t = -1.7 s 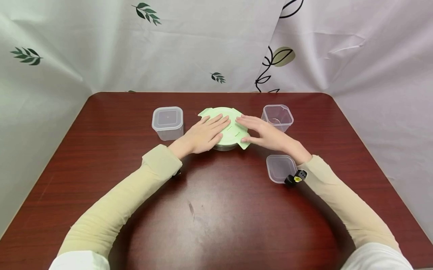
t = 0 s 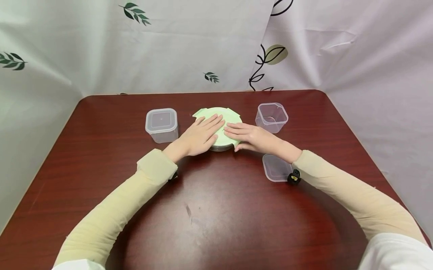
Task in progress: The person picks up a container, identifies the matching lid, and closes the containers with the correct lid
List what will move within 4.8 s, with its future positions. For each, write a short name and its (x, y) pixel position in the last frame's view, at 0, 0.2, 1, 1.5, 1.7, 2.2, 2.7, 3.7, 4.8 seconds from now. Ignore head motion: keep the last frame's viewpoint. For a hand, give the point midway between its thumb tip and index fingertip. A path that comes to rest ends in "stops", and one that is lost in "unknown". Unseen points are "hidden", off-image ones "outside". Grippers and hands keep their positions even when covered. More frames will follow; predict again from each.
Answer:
right hand: (227, 143) (226, 143) (226, 142) (226, 141) (226, 139) (224, 127) (217, 125) unknown

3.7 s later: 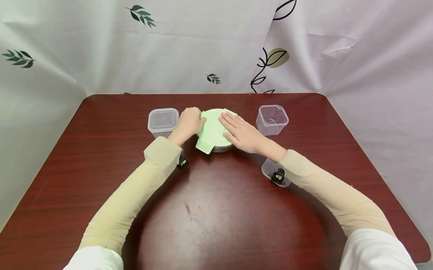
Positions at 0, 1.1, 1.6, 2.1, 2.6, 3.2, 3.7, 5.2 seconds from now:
left hand: (199, 119) (200, 117) (200, 118) (199, 113) (202, 119) (206, 137) (207, 144) (209, 148)

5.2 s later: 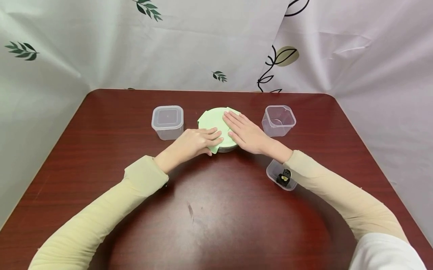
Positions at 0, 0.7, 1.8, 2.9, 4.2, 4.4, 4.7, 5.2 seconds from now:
left hand: (214, 148) (213, 148) (213, 140) (214, 138) (239, 135) (252, 134) (265, 130) (266, 122)

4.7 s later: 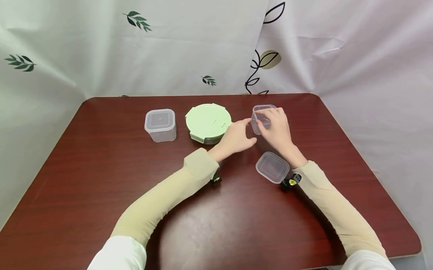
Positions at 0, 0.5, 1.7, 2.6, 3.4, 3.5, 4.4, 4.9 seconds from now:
clear rectangular plastic lid: (273, 167) (273, 167) (273, 167) (272, 167) (282, 155) (281, 150) (261, 117) (261, 120)
right hand: (255, 115) (274, 112) (271, 135) (274, 160) (283, 145) (284, 140) (268, 118) (262, 128)

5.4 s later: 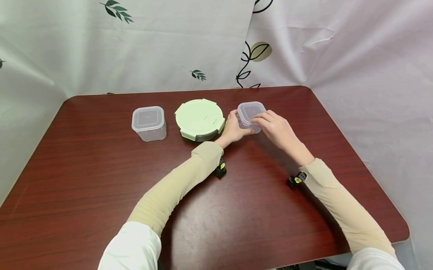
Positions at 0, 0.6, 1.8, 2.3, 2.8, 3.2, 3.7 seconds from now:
clear rectangular plastic lid: (252, 113) (251, 112) (246, 114) (243, 115) stops
right hand: (253, 121) (252, 120) (240, 106) (237, 110) stops

